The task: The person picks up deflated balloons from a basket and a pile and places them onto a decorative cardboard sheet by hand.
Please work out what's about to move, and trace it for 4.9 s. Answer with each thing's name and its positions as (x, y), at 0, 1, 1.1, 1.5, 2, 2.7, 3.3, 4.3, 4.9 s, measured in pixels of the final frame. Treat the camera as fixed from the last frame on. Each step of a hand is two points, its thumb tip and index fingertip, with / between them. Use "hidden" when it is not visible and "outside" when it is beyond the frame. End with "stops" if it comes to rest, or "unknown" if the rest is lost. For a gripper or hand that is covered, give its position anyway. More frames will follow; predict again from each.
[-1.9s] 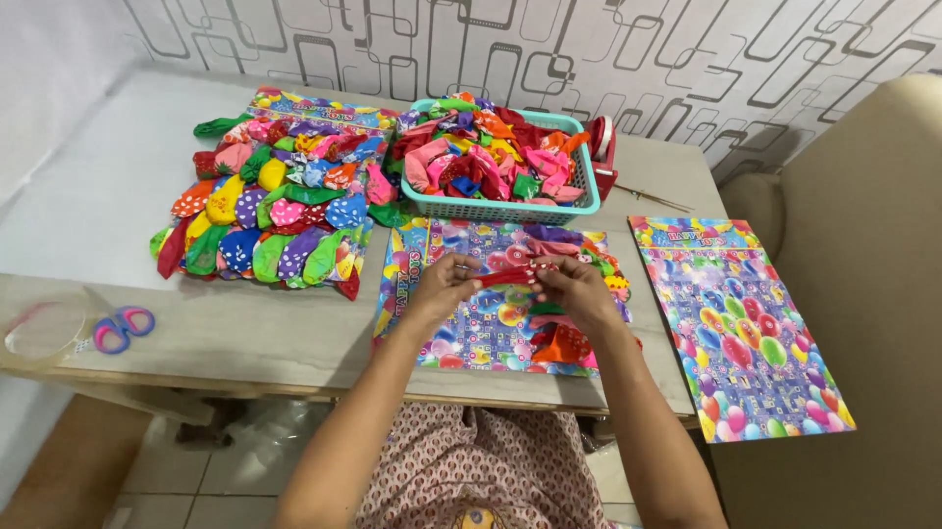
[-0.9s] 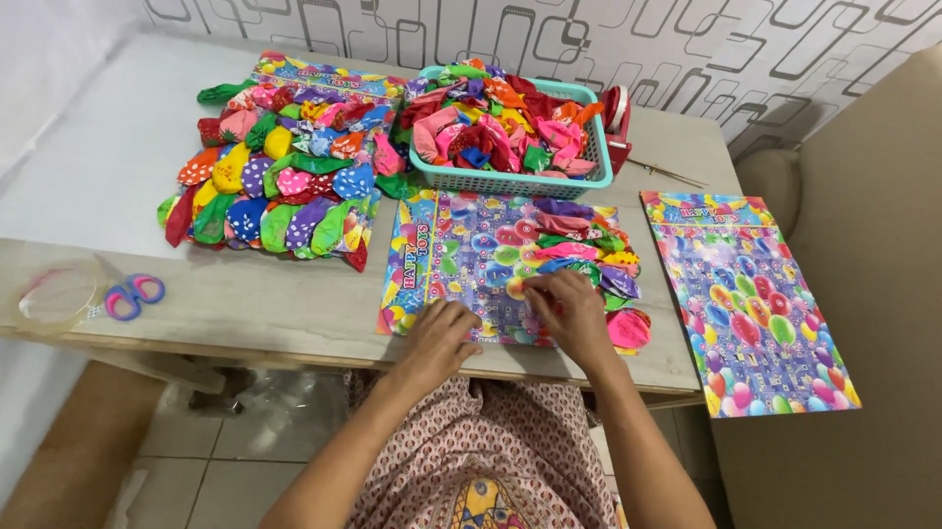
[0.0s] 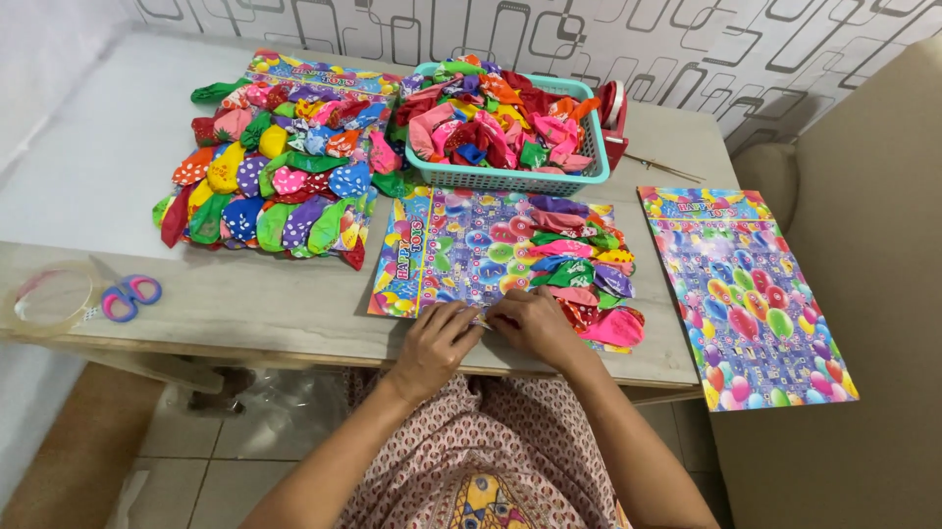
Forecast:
left hand: (474, 328)/(478, 330) (479, 325)/(455, 326) (483, 322)/(472, 320) (486, 318)/(474, 307) (485, 322)/(476, 309) (487, 318)/(478, 309) (485, 316)/(476, 306) (459, 306)/(466, 291) (449, 213)/(458, 163)
right hand: (491, 325)/(491, 319) (496, 323)/(492, 314) (495, 322)/(491, 314) (502, 323)/(500, 320) (503, 320)/(498, 308) (501, 326)/(500, 316) (500, 317)/(505, 296) (541, 280)/(530, 270) (527, 162)/(525, 153)

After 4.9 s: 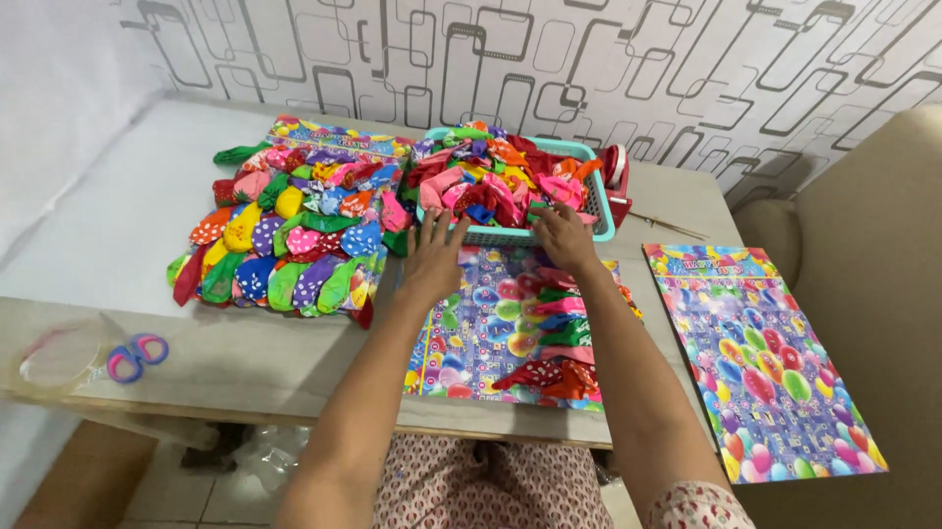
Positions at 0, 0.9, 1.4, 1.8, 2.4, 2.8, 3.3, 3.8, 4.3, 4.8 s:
green printed balloon: (536, 215) (556, 241) (555, 315) (524, 353) (510, 362) (507, 355) (508, 353) (515, 353) (527, 355) (527, 355)
left hand: (457, 270)/(467, 222) (514, 272)/(519, 237) (491, 374)/(498, 343) (477, 394)/(491, 381) (483, 366)/(473, 376) (481, 365)/(472, 376) (480, 364)/(473, 377) (484, 367)/(475, 377) (471, 403)/(480, 371) (475, 344)/(466, 313)
right hand: (535, 220)/(532, 211) (560, 244)/(560, 227) (549, 304)/(546, 293) (498, 357)/(499, 350) (497, 369)/(496, 365) (490, 368)/(490, 362) (493, 365)/(493, 359) (494, 372)/(489, 356) (553, 327)/(541, 320) (531, 333)/(538, 306)

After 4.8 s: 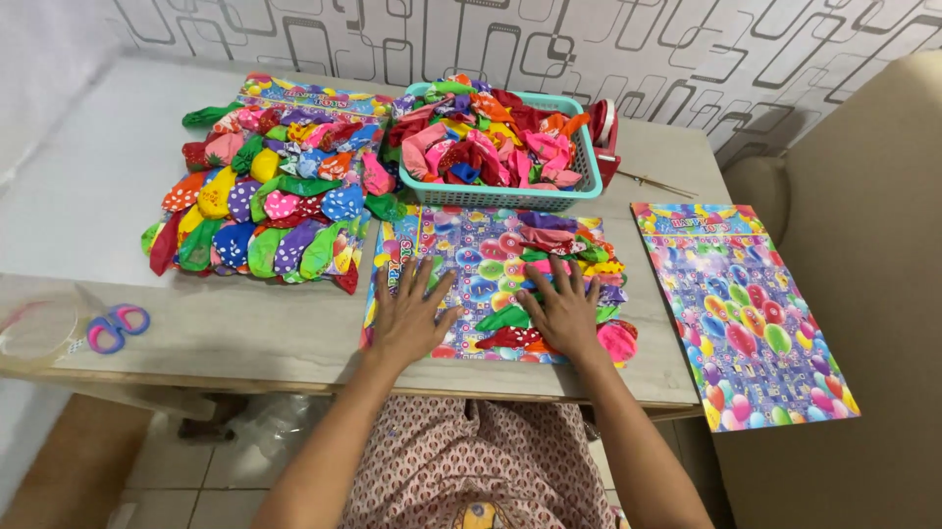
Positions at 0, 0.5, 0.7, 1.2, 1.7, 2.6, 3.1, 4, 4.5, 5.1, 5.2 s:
pink printed balloon: hidden hidden hidden hidden (550, 149) (549, 145) (551, 144) (546, 149) (571, 188) (503, 297) (502, 297)
left hand: (462, 307)/(452, 277) (459, 304)/(452, 274) (446, 271)/(445, 241) (467, 231)/(474, 182) (467, 238)/(473, 182) (471, 242)/(474, 181) (470, 242)/(474, 181) (468, 243)/(473, 183) (469, 283)/(483, 245) (471, 345)/(480, 339) (470, 331)/(468, 335)
right hand: (519, 295)/(525, 269) (544, 290)/(532, 269) (577, 254)/(565, 241) (517, 185)/(515, 179) (533, 158)/(525, 170) (553, 161)/(553, 153) (571, 157)/(571, 147) (531, 170)/(527, 155) (574, 180)/(569, 171) (479, 303)/(482, 296) (477, 306)/(478, 300)

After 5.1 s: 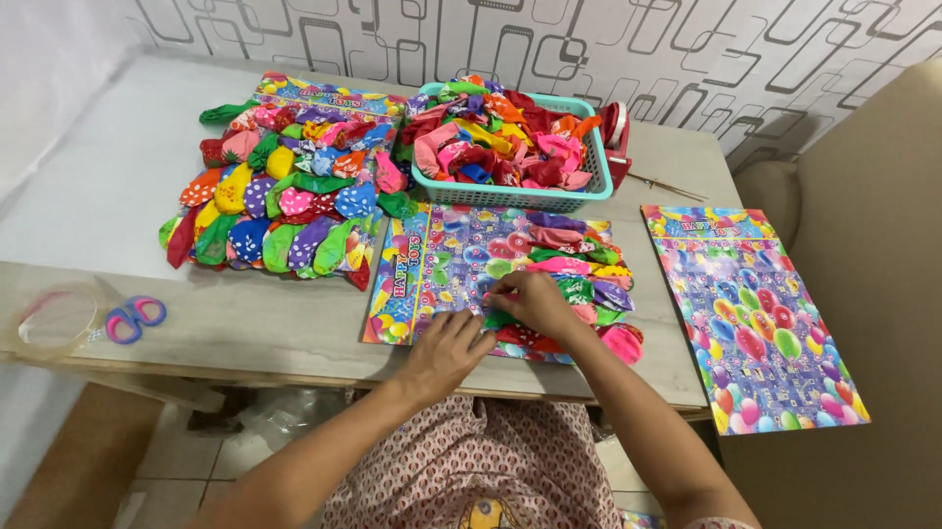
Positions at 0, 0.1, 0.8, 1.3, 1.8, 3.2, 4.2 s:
left hand: (479, 342)/(487, 336) (478, 329)/(476, 333) (480, 319)/(473, 332) (474, 314)/(470, 331) (474, 315)/(471, 329) (475, 230)/(475, 196) (467, 248)/(471, 185)
right hand: (487, 301)/(490, 294) (484, 304)/(486, 298) (488, 307)/(490, 306) (482, 310)/(482, 303) (482, 313)/(481, 293) (535, 196)/(526, 186) (545, 144)/(533, 154)

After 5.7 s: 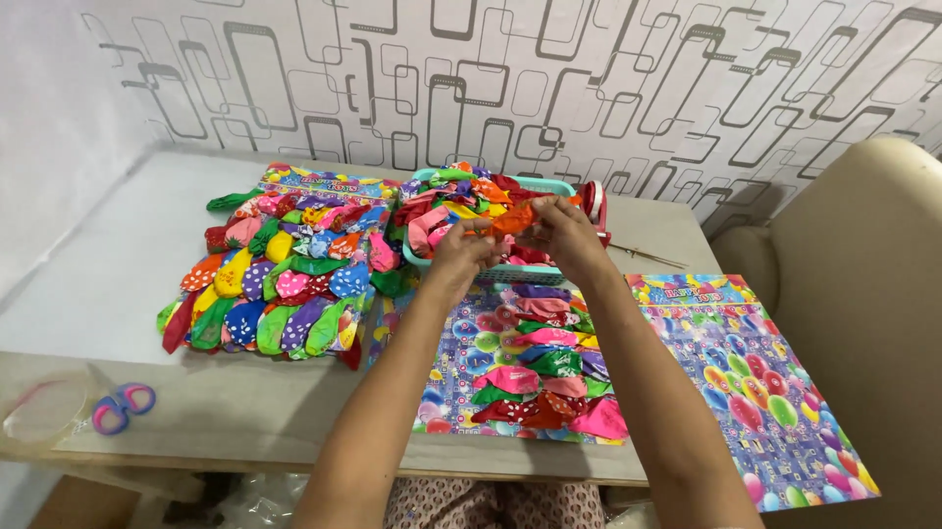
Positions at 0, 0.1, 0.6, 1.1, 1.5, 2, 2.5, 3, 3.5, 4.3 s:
orange printed balloon: (511, 220) (516, 222) (528, 260) (514, 296) (539, 315) (525, 340) hidden hidden hidden hidden
partly filled decorative cardboard sheet: (489, 359) (489, 359) (489, 359) (489, 359) (489, 359) (489, 359) (489, 359) (497, 360) (498, 350) (510, 303)
left hand: (496, 240)/(491, 220) (491, 240)/(487, 227) (501, 260)/(502, 242) (529, 277)/(535, 265) (533, 282)/(528, 271) (462, 351)/(456, 323) (466, 364)/(453, 319) (422, 330)/(402, 292) (410, 327)/(410, 310) (422, 291)/(376, 257)
right hand: (532, 201)/(535, 207) (538, 205)/(543, 211) (549, 256)/(551, 256) (535, 295)/(543, 269) (534, 290)/(534, 283) (498, 346)/(497, 342) (490, 367)/(494, 361) (492, 370)/(497, 366) (501, 362)/(501, 358) (505, 329)/(504, 322)

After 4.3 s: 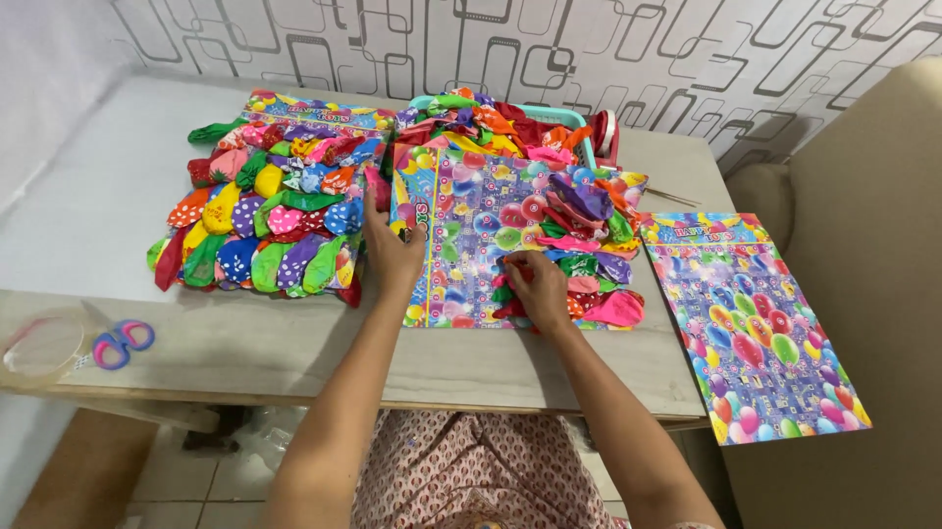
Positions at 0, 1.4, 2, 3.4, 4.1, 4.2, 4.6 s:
partly filled decorative cardboard sheet: (514, 241) (510, 237) (509, 238) (511, 274) stops
left hand: (421, 227)/(371, 190) (409, 232)/(404, 223) (403, 235)/(401, 229) (452, 216)/(457, 182) (450, 217)/(455, 195) stops
right hand: (508, 267)/(507, 260) (495, 273)/(497, 268) (494, 277)/(495, 274) (524, 201)/(517, 186) (494, 182)/(495, 171) (517, 195)/(503, 177) (570, 146)/(550, 154)

